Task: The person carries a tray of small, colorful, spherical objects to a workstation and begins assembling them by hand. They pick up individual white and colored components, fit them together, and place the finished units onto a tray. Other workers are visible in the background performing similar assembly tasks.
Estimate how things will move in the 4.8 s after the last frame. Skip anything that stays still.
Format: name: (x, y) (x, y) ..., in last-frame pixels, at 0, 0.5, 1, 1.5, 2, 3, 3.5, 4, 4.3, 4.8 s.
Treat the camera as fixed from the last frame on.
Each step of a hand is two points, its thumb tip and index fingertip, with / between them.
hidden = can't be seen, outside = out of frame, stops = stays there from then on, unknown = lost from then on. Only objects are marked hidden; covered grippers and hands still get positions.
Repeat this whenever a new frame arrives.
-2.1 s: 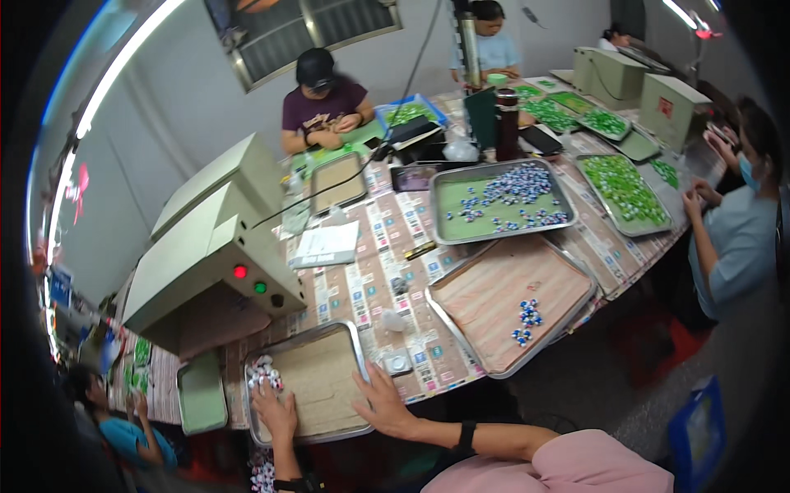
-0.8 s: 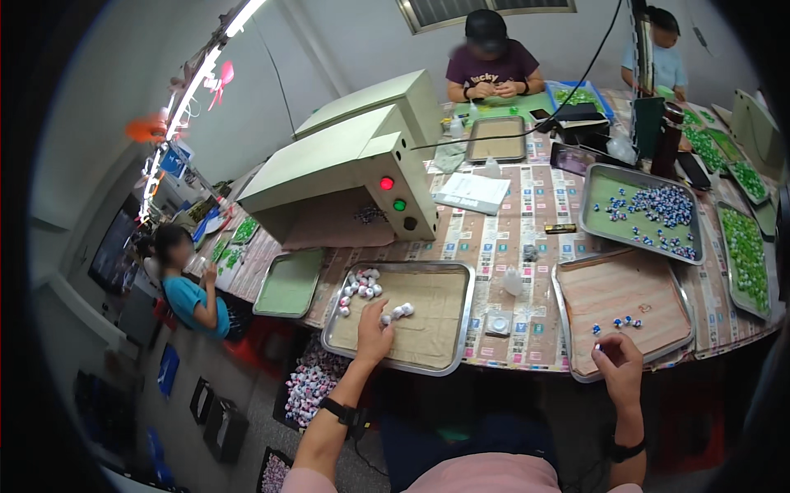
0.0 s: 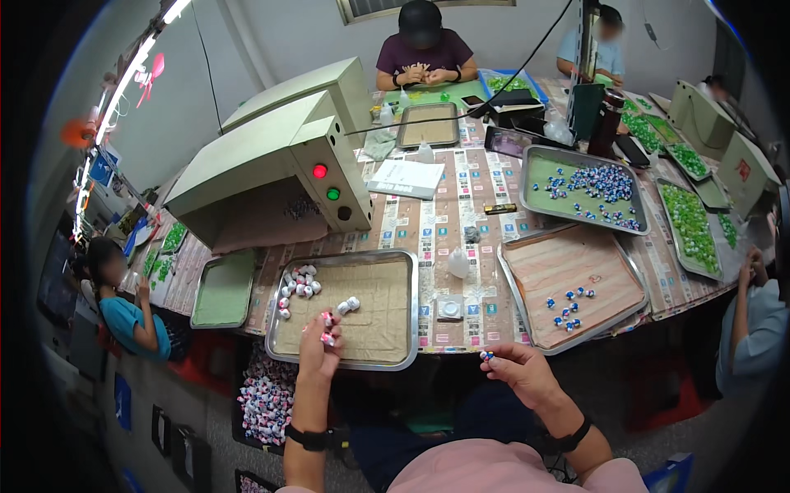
white and pink toy head: (327, 319) (419, 369) (422, 366) (430, 356) (433, 361) (379, 344) stops
white and pink toy head: (327, 339) hidden hidden hidden (415, 375) (414, 369) (414, 366) (421, 366) stops
small blue toy body: (486, 356) (473, 319) (457, 310) (450, 320) (439, 356) (387, 348) stops
small blue toy body: hidden hidden hidden hidden hidden (552, 300) (474, 317) (458, 306) (457, 309) (456, 314)
left hand: (325, 318)/(332, 313) (405, 365)/(422, 352) (414, 370)/(428, 355) (422, 362)/(431, 347) (430, 368)/(434, 352) (377, 347)/(371, 333) (412, 367)/(420, 357) (414, 368)/(424, 354) (414, 365)/(424, 353) (410, 360)/(421, 351)
right hand: (493, 361)/(486, 349) (476, 323)/(475, 314) (461, 310)/(458, 305) (456, 324)/(452, 316) (444, 360)/(441, 350) (551, 306)/(550, 295) (482, 319)/(474, 314) (463, 310)/(460, 303) (461, 311)/(458, 306) (460, 316)/(458, 309)

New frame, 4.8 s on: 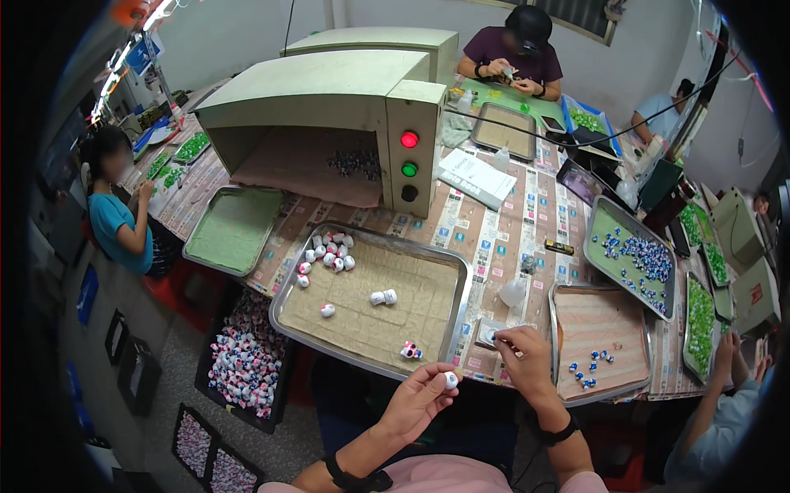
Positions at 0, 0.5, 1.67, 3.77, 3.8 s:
white and pink toy head: (449, 380) (461, 380) (459, 384) (389, 344) (389, 344)
small blue toy body: (496, 341) (478, 373) (468, 382) (396, 341) (396, 341)
translucent plastic glue bottle: (513, 292) (513, 292) (513, 292) (520, 352) (520, 352)
left hand: (440, 377)/(452, 369) (455, 382)/(464, 368) (459, 395)/(459, 372) (395, 355)/(393, 336) (395, 355)/(393, 336)
right hand: (499, 344)/(500, 337) (485, 377)/(484, 368) (471, 388)/(471, 377) (504, 357)/(521, 340) (505, 357)/(522, 341)

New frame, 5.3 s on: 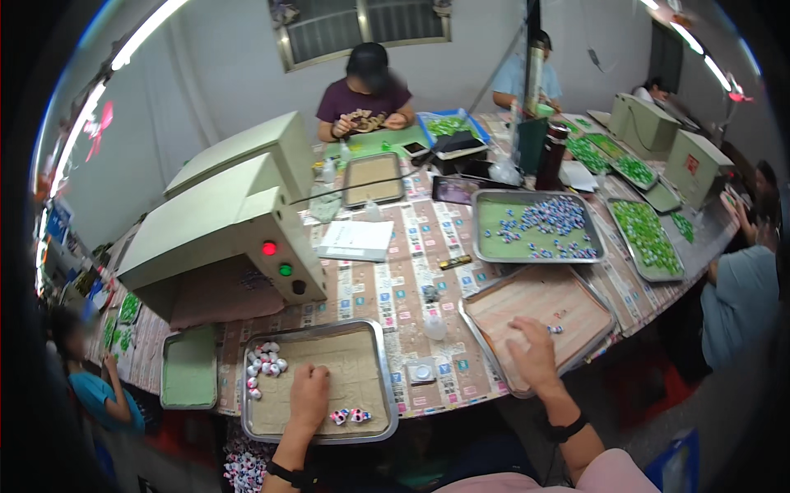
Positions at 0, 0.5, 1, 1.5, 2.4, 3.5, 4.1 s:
white and pink toy head: hidden (316, 395) (403, 428) (406, 429) (411, 424) (374, 426) (329, 394)
white and pink toy head: hidden (322, 407) (400, 445) (404, 448) hidden hidden (349, 433)
white and pink toy head: hidden (310, 417) hidden hidden hidden (350, 443) hidden
small blue toy body: hidden (543, 331) (495, 368) (440, 374) (419, 407) (384, 423) (334, 395)
left hand: (324, 381)/(324, 373) (304, 394)/(314, 382) (393, 430)/(402, 416) (399, 433)/(407, 417) (406, 433)/(409, 415) (379, 435)/(372, 422) (360, 439)/(350, 427)
right hand: (512, 343)/(515, 323) (551, 333)/(546, 325) (502, 372)/(494, 363) (444, 377)/(441, 369) (426, 407)/(421, 398) (473, 388)/(467, 378) (554, 330)/(553, 319)

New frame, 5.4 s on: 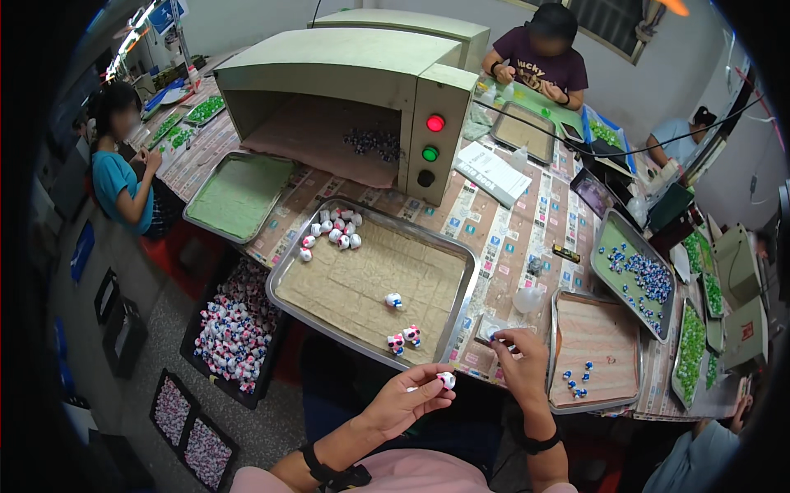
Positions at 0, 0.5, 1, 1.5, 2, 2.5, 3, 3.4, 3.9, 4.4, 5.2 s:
white and pink toy head: (446, 381) (453, 383) (448, 389) (357, 327) (368, 323) stops
white and pink toy head: (412, 391) (417, 390) (415, 390) (393, 378) (369, 363) (440, 386) (447, 381) (451, 377) (455, 377) (451, 384) (395, 316)
small blue toy body: (495, 338) (464, 383) (460, 390) (365, 330) (377, 328) stops
small blue toy body: hidden hidden hidden (590, 366) (579, 356) (511, 356) (502, 333) (499, 332) (469, 379) (459, 387) (403, 319)
left hand: (436, 382)/(450, 368) (445, 385)/(455, 370) (444, 392)/(452, 378) (356, 333)/(355, 319) (372, 348)/(381, 343) (439, 387)/(450, 379) (438, 380)/(455, 369) (442, 380)/(455, 367) (448, 381)/(458, 368) (448, 385)/(456, 377) (362, 293)/(357, 268)
right hand: (498, 346)/(500, 337) (470, 391)/(472, 378) (466, 398)/(467, 385) (592, 372)/(596, 363) (576, 361)/(578, 355) (517, 361)/(517, 349) (504, 339)/(506, 331) (499, 338)/(502, 330) (473, 389)/(476, 375) (466, 394)/(465, 379) (490, 389)/(489, 379)

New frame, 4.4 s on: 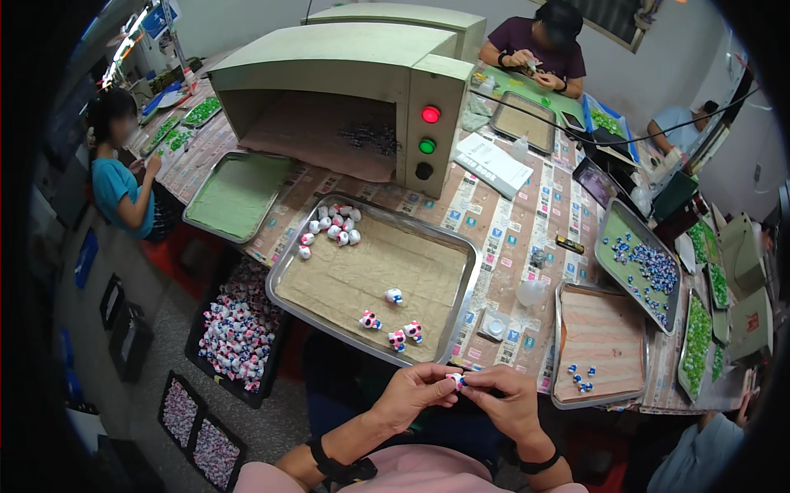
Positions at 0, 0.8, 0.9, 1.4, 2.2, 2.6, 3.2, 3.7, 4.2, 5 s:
white and pink toy head: (453, 381) (394, 312) stops
white and pink toy head: hidden hidden hidden hidden (280, 242) (375, 316) (455, 380) (457, 382) (457, 380) (464, 374)
white and pink toy head: hidden hidden hidden hidden (276, 258) (365, 346) (435, 400) (436, 403) (437, 403) (447, 378)
white and pink toy head: hidden hidden hidden hidden (274, 273) (350, 350) (420, 408) (421, 411) (422, 411) (432, 409)
small blue toy body: (462, 383) (403, 314) stops
small blue toy body: hidden hidden hidden hidden (584, 370) (585, 369) (552, 362) (512, 347) (500, 326) (480, 371)
left hand: (451, 382)/(459, 373) (362, 290)/(356, 264) (334, 256)/(322, 224) (324, 241)/(325, 226) (278, 236)/(287, 239) (362, 313)/(378, 315) (447, 378)/(464, 367) (449, 385)/(462, 371) (450, 383)/(461, 371) (461, 379)/(467, 366)
right hand: (468, 391)/(467, 376) (493, 385)/(492, 375) (496, 386)/(495, 378) (500, 388)/(501, 377) (615, 379)/(620, 371) (584, 375)/(586, 366) (552, 368)/(550, 359) (515, 353)/(516, 342) (501, 332)/(502, 324) (483, 379)/(485, 366)

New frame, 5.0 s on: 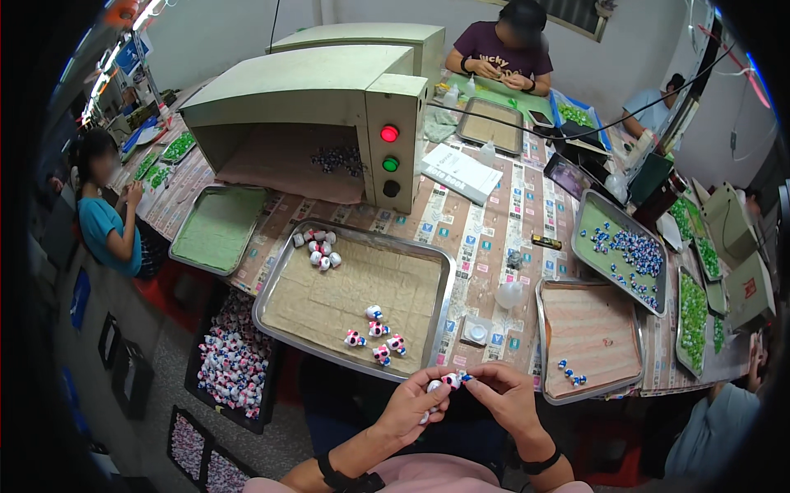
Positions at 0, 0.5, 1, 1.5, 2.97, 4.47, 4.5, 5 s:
white and pink toy head: (451, 381) (449, 388) (409, 361) (403, 343) stops
white and pink toy head: (434, 387) (432, 392) (391, 363) (382, 349) (436, 383) (437, 384) (431, 380) (330, 331)
white and pink toy head: (423, 418) (402, 395) (381, 371) (377, 361) (405, 413) (410, 390) (403, 386) hidden
small blue toy body: (465, 377) (459, 387) (417, 364) (412, 349) stops
small blue toy body: hidden hidden (564, 363) (557, 355) (474, 359) (446, 383) (441, 379) (339, 331)
left hand: (448, 386)/(453, 373) (451, 394)/(454, 378) (411, 371)/(411, 356) (396, 356)/(399, 335) (424, 382)/(438, 371) (430, 388)/(432, 376) (425, 383)/(425, 370) (332, 334)/(327, 319)
right hand: (470, 384)/(470, 371) (466, 392)/(464, 380) (555, 365)/(557, 353) (554, 360)/(555, 351) (477, 366)/(479, 355) (464, 389)/(462, 375) (470, 387)/(468, 372) (581, 362)/(582, 354)

